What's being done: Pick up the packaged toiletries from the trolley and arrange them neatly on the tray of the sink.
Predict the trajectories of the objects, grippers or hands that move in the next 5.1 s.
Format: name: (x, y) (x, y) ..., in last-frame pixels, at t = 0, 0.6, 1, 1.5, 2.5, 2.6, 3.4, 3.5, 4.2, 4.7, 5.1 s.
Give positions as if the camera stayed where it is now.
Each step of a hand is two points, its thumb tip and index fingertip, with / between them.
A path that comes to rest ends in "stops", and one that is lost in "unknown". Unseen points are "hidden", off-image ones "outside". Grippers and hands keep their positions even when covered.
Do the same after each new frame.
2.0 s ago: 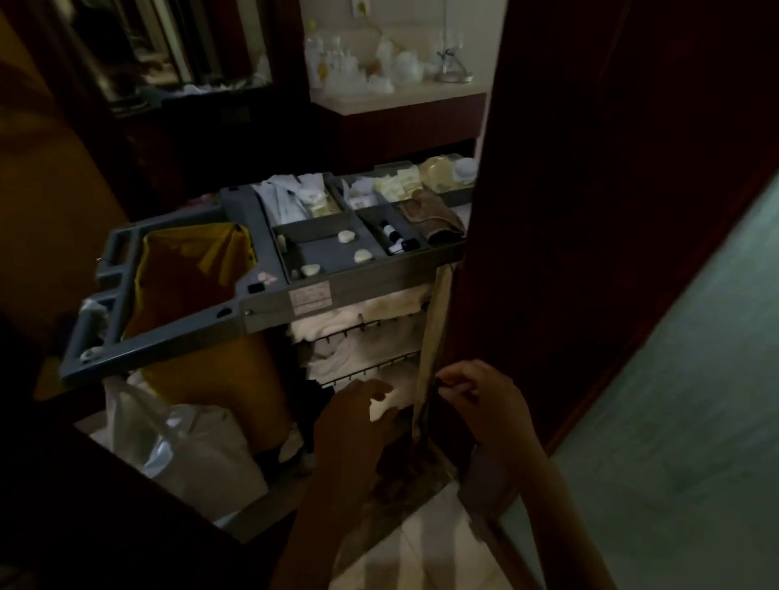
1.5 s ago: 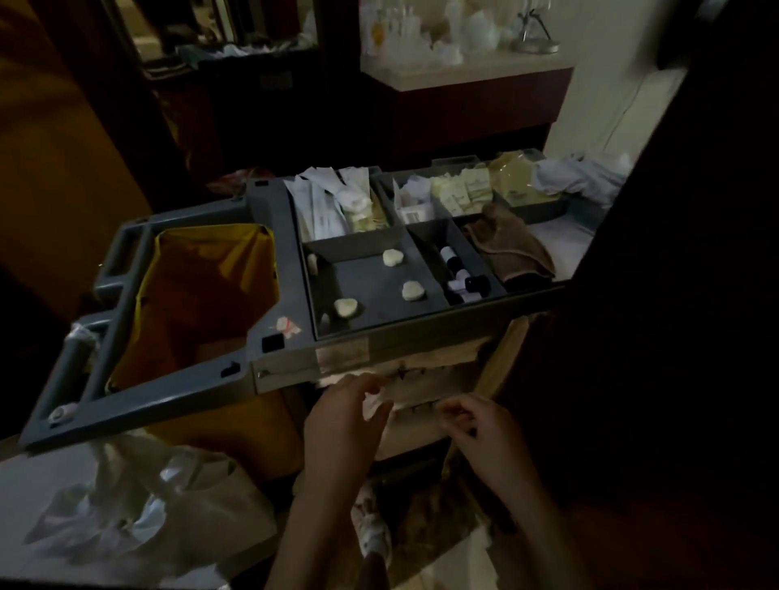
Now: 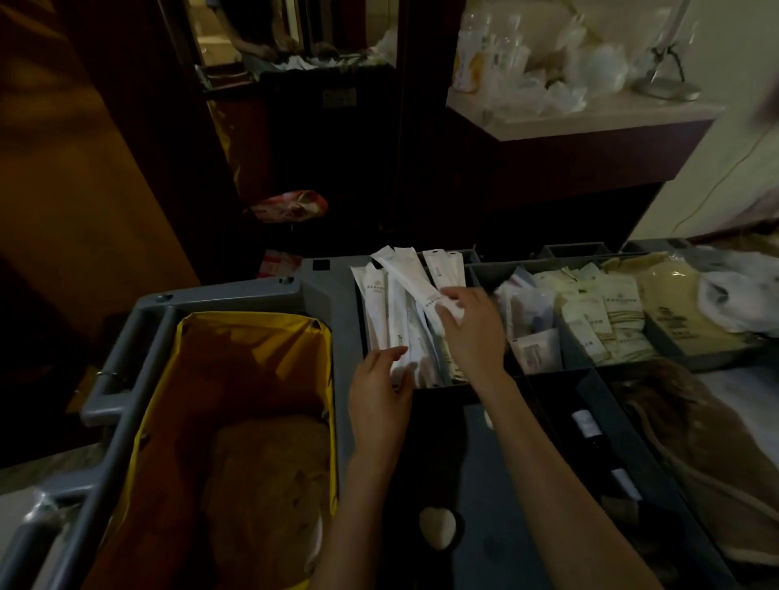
long white toiletry packet: (415, 281) (421, 295) (455, 321) (453, 329) (398, 368) (392, 369) (389, 372) (388, 370) (379, 347) (387, 343) (412, 349)
long white toiletry packet: hidden (440, 285) (440, 285) (440, 285) hidden hidden (445, 291) (444, 292) (465, 301) (473, 329) (444, 324)
left hand: (411, 368)/(405, 347) (411, 367)/(406, 343) (415, 367)/(398, 335) (441, 369)/(418, 332) (410, 356)/(410, 358) (405, 356)/(405, 363) (399, 358)/(385, 372) (396, 358)/(387, 371) (382, 348)/(381, 347) (390, 348)/(389, 340) (413, 354)/(416, 346)
right hand: (439, 307)/(441, 293) (446, 323)/(454, 315) (487, 311)/(503, 300) (476, 281)/(479, 276) (402, 291)/(404, 294) (413, 288)/(409, 283) (449, 316)/(469, 309) (451, 320)/(471, 311) (497, 299)/(502, 288) (491, 294)/(493, 285) (434, 317)/(444, 294)

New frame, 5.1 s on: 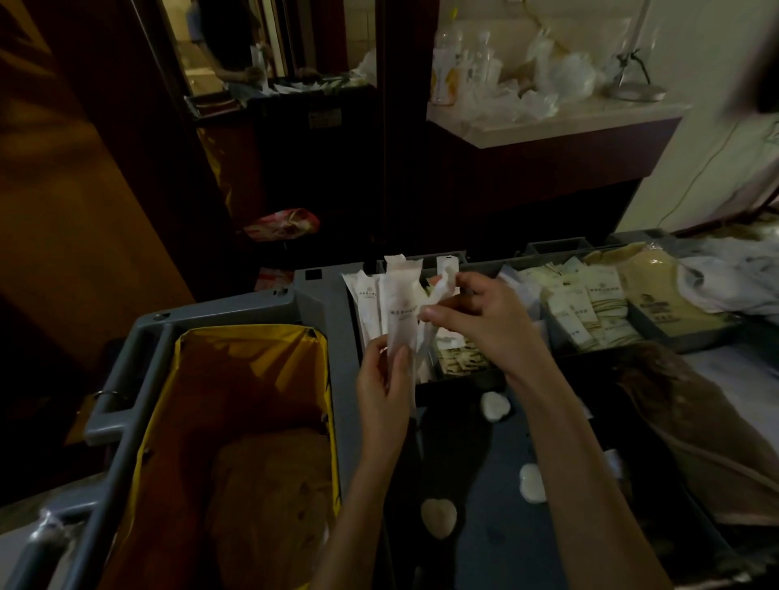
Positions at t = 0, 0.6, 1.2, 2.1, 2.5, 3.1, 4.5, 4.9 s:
long white toiletry packet: (400, 338) (410, 335) (425, 375) (421, 374) (440, 386) (458, 392) hidden hidden
long white toiletry packet: (431, 316) (451, 317) (453, 397) (452, 377) (465, 391) (484, 396) hidden hidden
left hand: (404, 349)/(407, 341) (412, 347)/(417, 342) (427, 357)/(435, 346) (449, 373)/(435, 353) (456, 373)/(453, 363) (462, 381)/(466, 373) unknown
right hand: (421, 310)/(430, 288) (444, 276)/(463, 278) (433, 308)/(446, 316) (444, 341)/(439, 338) (465, 373)/(460, 370) (482, 387)/(480, 374) unknown

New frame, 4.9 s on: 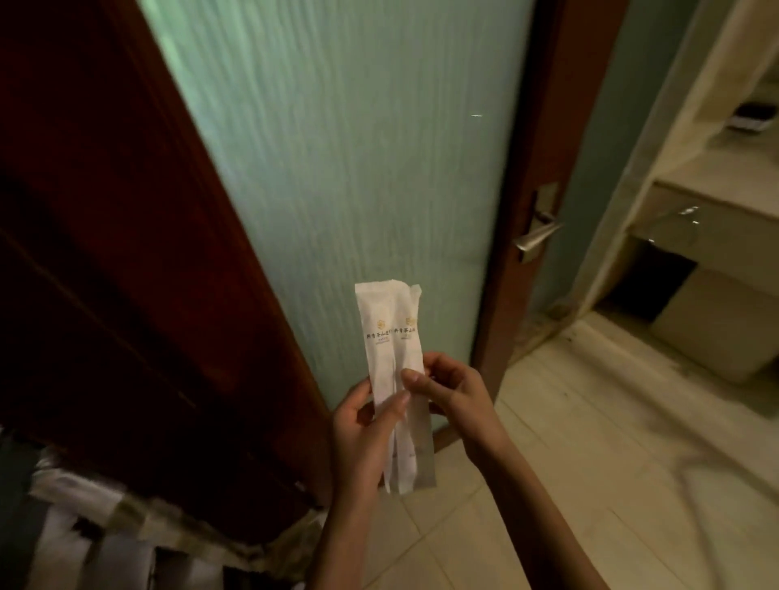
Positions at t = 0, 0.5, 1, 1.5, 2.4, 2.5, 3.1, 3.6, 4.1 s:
long white toiletry packet: (382, 383) (527, 374) (564, 374) (524, 350) (748, 291) (748, 292) (752, 238) (752, 187) (755, 175)
long white toiletry packet: (413, 386) (556, 389) (597, 388) (545, 367) outside outside (778, 246) (772, 192) (772, 176)
left hand: (408, 396)/(401, 375) (551, 387)/(543, 365) (590, 391)/(588, 382) (539, 358)/(541, 351) (775, 295)/(763, 291) (776, 297)/(761, 294) (771, 239)/(757, 238) (770, 184)/(763, 179) (773, 176)/(759, 181)
right hand: (405, 375)/(401, 367) (551, 364)/(547, 355) (601, 371)/(599, 358) (548, 352)/(552, 344) outside outside/(777, 285) outside/(776, 231) (760, 194)/(760, 195) (767, 176)/(769, 173)

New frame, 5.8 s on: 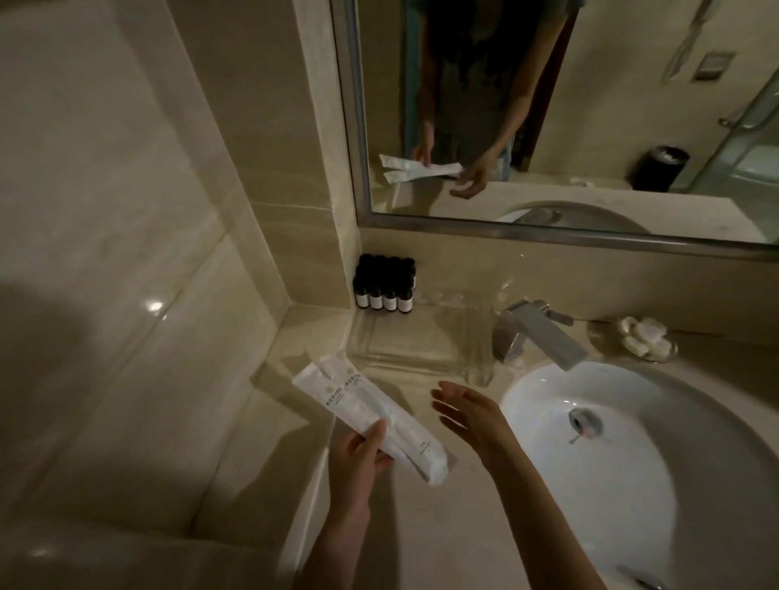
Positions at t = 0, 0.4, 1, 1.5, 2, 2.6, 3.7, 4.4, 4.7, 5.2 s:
long white toiletry packet: (363, 421) (357, 409) (361, 410) (346, 426) (347, 447) (347, 461) (386, 456) (392, 445) (394, 425) (407, 396)
long white toiletry packet: (385, 412) (378, 399) (381, 404) (368, 416) (370, 437) (372, 453) (407, 443) (400, 439) (400, 420) (412, 392)
clear acrylic drawer tray: (416, 342) (418, 343) (418, 346) (411, 369) (405, 395) (406, 421) stops
left hand: (386, 429)/(382, 420) (379, 417)/(374, 405) (383, 420)/(377, 408) (368, 431)/(360, 418) (370, 448)/(360, 437) (369, 461)/(362, 451) (397, 459)/(393, 447) (394, 438)/(394, 430) (395, 415)/(397, 417) (407, 387)/(411, 397)
right hand: (445, 391)/(439, 386) (442, 375)/(439, 373) (440, 374)/(438, 377) (437, 415)/(435, 416) (440, 446)/(447, 451) (439, 469)/(437, 478) (421, 443)/(418, 429) (419, 443)/(406, 426) (448, 412)/(460, 390) (455, 410)/(450, 419)

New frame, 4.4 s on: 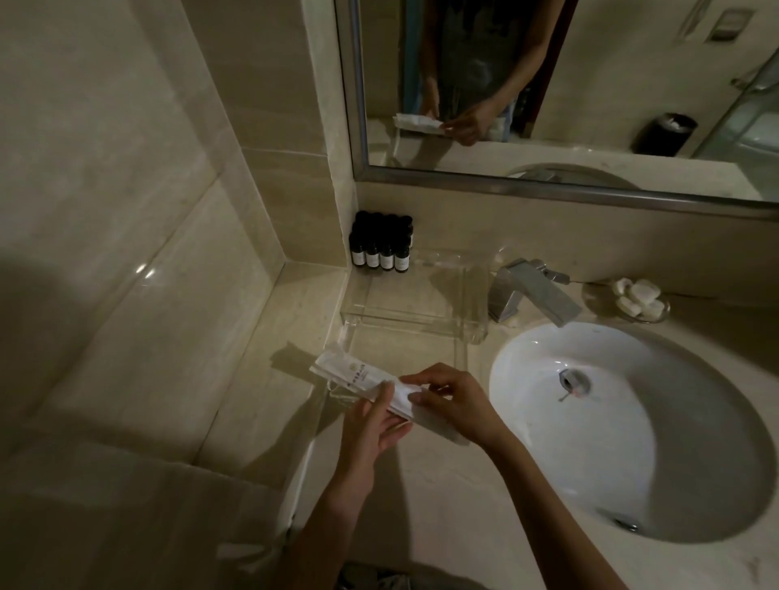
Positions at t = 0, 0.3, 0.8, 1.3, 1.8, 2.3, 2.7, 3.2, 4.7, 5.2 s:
long white toiletry packet: (387, 394) (389, 377) (402, 352) (411, 333) stops
long white toiletry packet: (396, 388) (395, 372) (407, 347) (415, 328) stops
left hand: (390, 387)/(389, 381) (391, 366)/(393, 370) (403, 342)/(406, 352) (410, 325)/(415, 336) (384, 330)/(383, 329) (385, 329)/(380, 327) (385, 334)/(382, 335) (383, 341)/(377, 338) (532, 465)/(533, 451) (514, 510)/(512, 488)
right hand: (414, 392)/(402, 376) (443, 364)/(455, 344) (449, 364)/(444, 373) (433, 341)/(426, 346) (430, 338)/(429, 344) (433, 340)/(432, 342) (433, 344)/(431, 347) (443, 347)/(439, 347) (566, 471)/(570, 461) (560, 515)/(560, 496)

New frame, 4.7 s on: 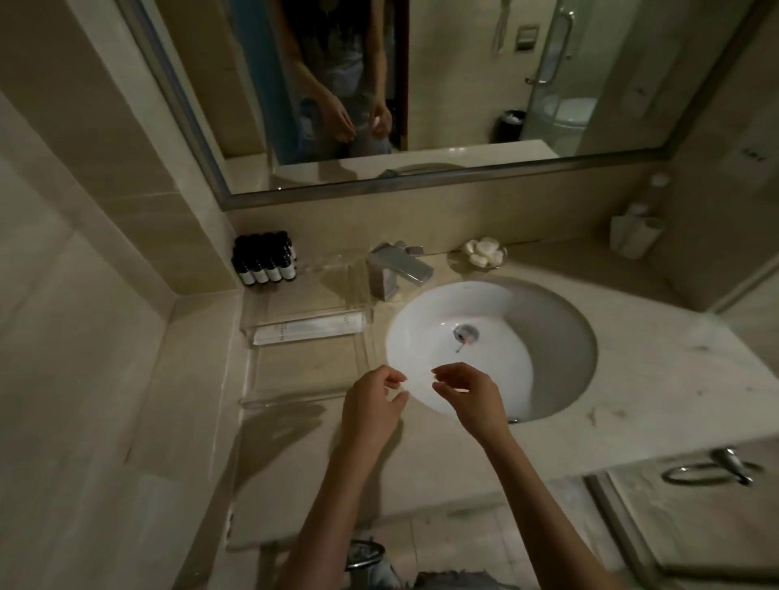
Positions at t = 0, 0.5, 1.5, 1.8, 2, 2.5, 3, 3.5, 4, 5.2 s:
left hand: (406, 388)/(405, 377) (397, 424)/(393, 409) outside outside outside unknown
right hand: (433, 385)/(432, 376) (430, 415)/(426, 401) outside outside outside unknown

